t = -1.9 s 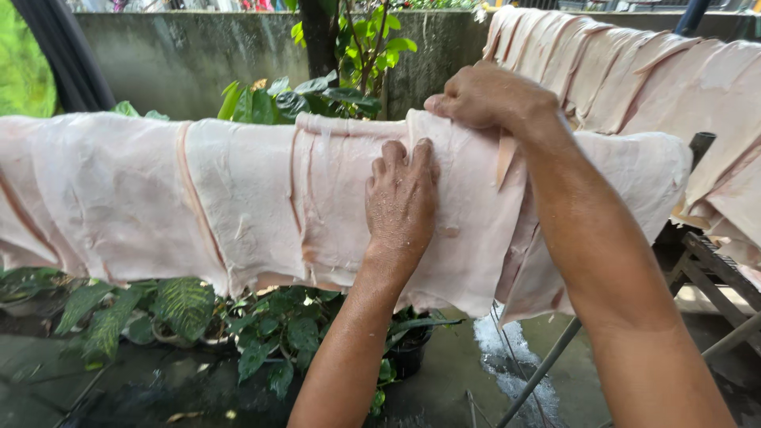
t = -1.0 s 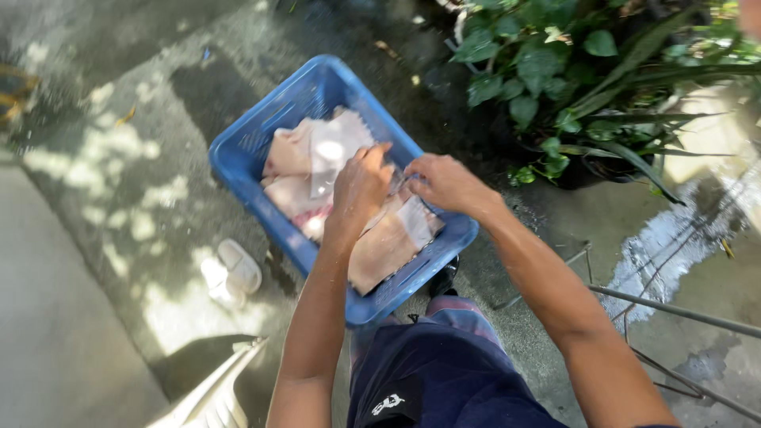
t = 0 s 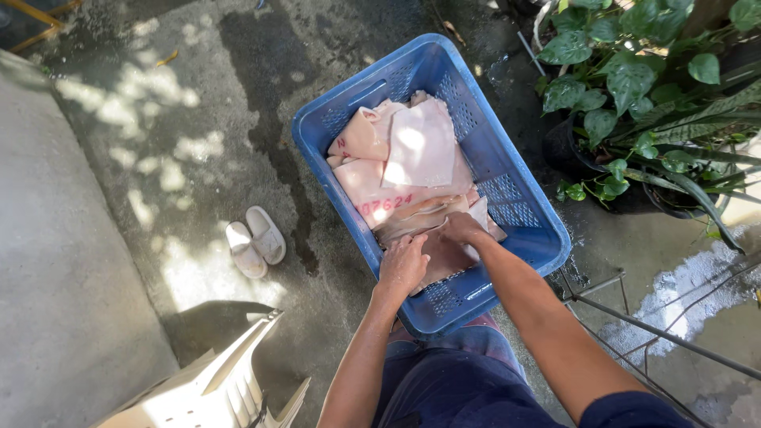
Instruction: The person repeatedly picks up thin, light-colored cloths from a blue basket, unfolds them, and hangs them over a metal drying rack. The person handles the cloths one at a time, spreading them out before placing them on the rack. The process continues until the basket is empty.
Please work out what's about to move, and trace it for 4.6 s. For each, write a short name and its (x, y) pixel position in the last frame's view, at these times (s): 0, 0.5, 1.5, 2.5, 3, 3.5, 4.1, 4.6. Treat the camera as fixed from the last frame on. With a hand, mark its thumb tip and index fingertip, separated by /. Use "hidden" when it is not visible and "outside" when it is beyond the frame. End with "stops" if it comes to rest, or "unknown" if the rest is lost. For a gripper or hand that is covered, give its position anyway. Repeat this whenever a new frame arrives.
long pale pink skin sheet: (445, 252) (555, 323) hidden hidden hidden hidden hidden hidden
pink skin sheet with red stamp: hidden (450, 280) (450, 280) (450, 280) (450, 280) (459, 258) (465, 262) (591, 317)
left hand: (428, 259)/(424, 236) (479, 330)/(489, 255) unknown
right hand: (441, 238)/(446, 230) (615, 315)/(601, 299) unknown

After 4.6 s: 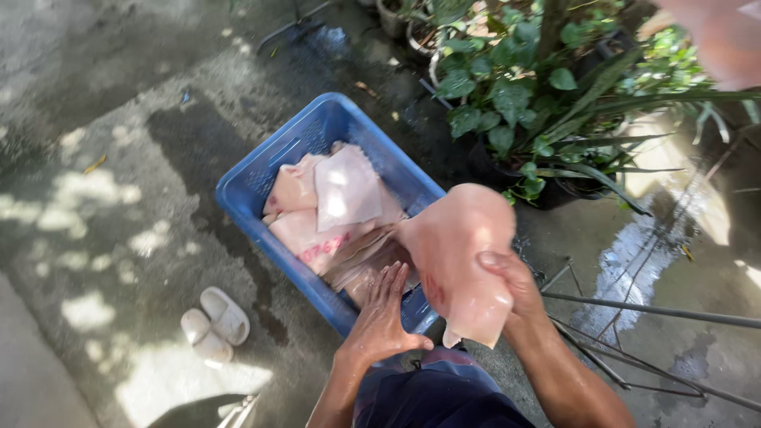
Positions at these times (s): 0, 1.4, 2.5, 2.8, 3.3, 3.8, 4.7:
pink skin sheet with red stamp: (461, 256) outside outside outside hidden hidden hidden
ragged pale pink skin sheet: (347, 190) (347, 190) (347, 190) (347, 190) (347, 190) (427, 193) (442, 156)
left hand: (430, 349)/(399, 266) outside outside outside (467, 263)/(462, 238) (423, 240)/(427, 222) (355, 209)/(397, 155)

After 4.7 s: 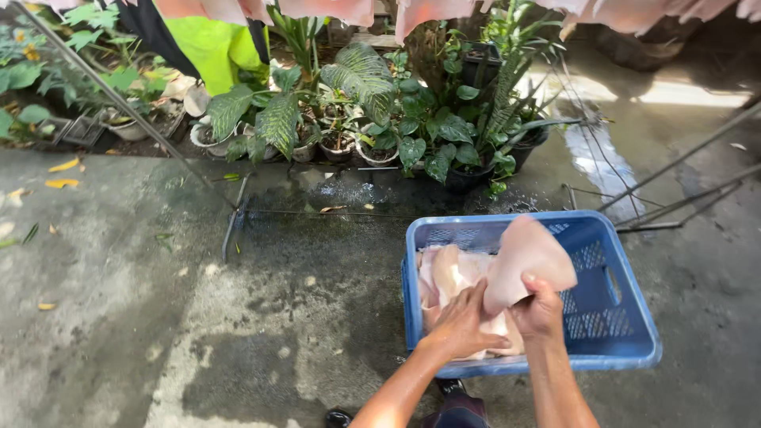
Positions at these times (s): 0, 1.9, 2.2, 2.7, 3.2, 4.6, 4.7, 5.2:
ragged pale pink skin sheet: (523, 262) outside outside outside stops
pale skin sheet with pointed corners: (449, 273) (449, 273) (449, 273) (449, 273) (449, 273) (545, 335) (540, 328) (573, 324)
left hand: (506, 348)/(480, 282) outside outside outside (512, 268)/(500, 269) (522, 313)/(528, 320) (528, 320)/(535, 323) (541, 312)/(561, 314)
right hand: (525, 283)/(528, 258) outside outside outside (551, 282)/(552, 286) (470, 293)/(480, 297) (477, 299)/(498, 305) (540, 329)/(547, 326)

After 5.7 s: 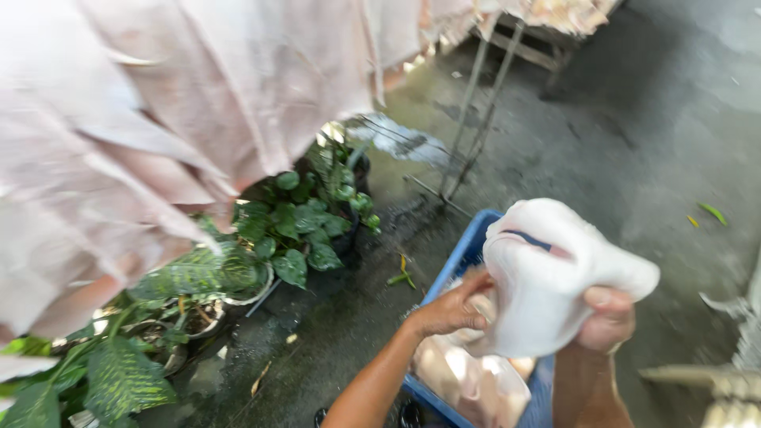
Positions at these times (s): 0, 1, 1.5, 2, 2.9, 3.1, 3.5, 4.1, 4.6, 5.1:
pale skin sheet with pointed corners: (547, 273) outside outside outside stops
pale skin sheet with curled end: hidden hidden hidden hidden (461, 346) (457, 347) (496, 328) (577, 228) (413, 141) outside
left hand: (484, 323)/(491, 264) outside outside (69, 197)/outside (461, 353)/(459, 341) (458, 356)/(455, 345) (467, 344)/(454, 328) (500, 308)/(504, 265) (379, 235)/(380, 218) (30, 250)/(14, 226)
right hand: (577, 288)/(564, 248) outside outside (104, 24)/(96, 5) (491, 350)/(500, 346) (476, 350)/(478, 352) (510, 334)/(504, 331) (615, 250)/(610, 224) (469, 126)/(462, 98) outside

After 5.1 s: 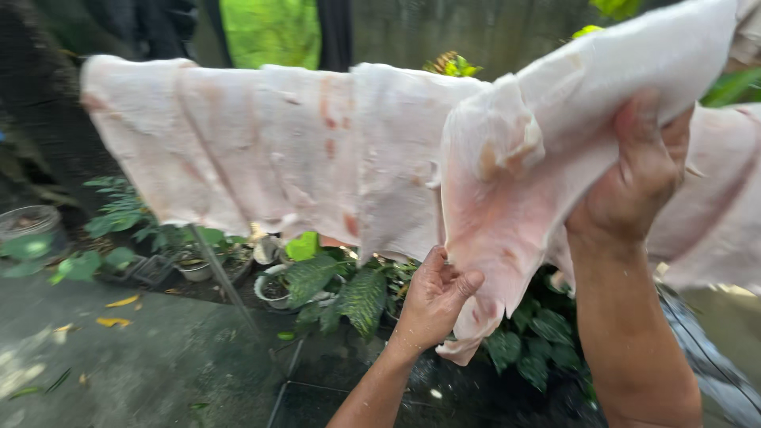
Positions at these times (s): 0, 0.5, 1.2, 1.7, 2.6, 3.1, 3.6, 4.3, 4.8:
pale skin sheet with curled end: (535, 166) (360, 92) (368, 139) stops
short pale pink skin sheet: hidden hidden hidden outside outside outside outside (334, 129) (311, 127)
left hand: (477, 276)/(469, 251) (336, 129)/(337, 130) (356, 164)/(316, 134) outside outside outside outside (292, 210)/(291, 206) (282, 116)/(275, 117)

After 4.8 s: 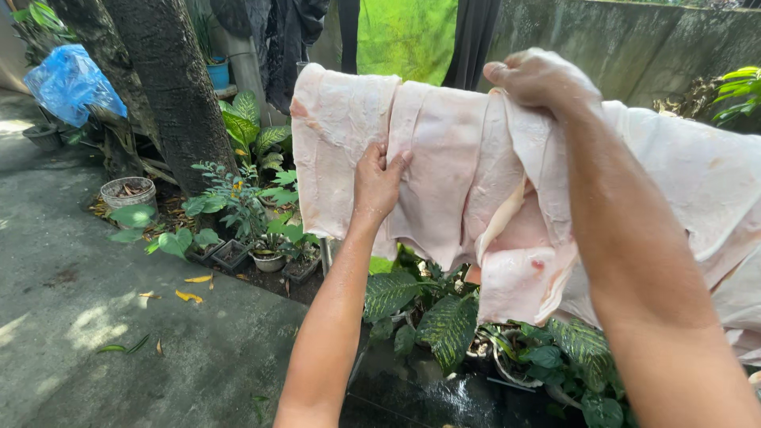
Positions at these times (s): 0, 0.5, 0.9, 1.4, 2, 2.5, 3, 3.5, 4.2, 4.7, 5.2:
short pale pink skin sheet: (438, 166) (278, 172) stops
long pale pink skin strip: hidden hidden hidden outside outside outside outside outside (288, 130) (278, 151) (243, 140)
left hand: (406, 152)/(396, 150) (444, 220)/(414, 201) outside outside outside outside outside outside (262, 168)/(269, 158) (263, 125)/(229, 103) (266, 183)/(221, 168)
right hand: (494, 66)/(509, 71) (746, 185)/(749, 179) outside outside outside outside outside outside outside (333, 66)/(354, 73) unknown

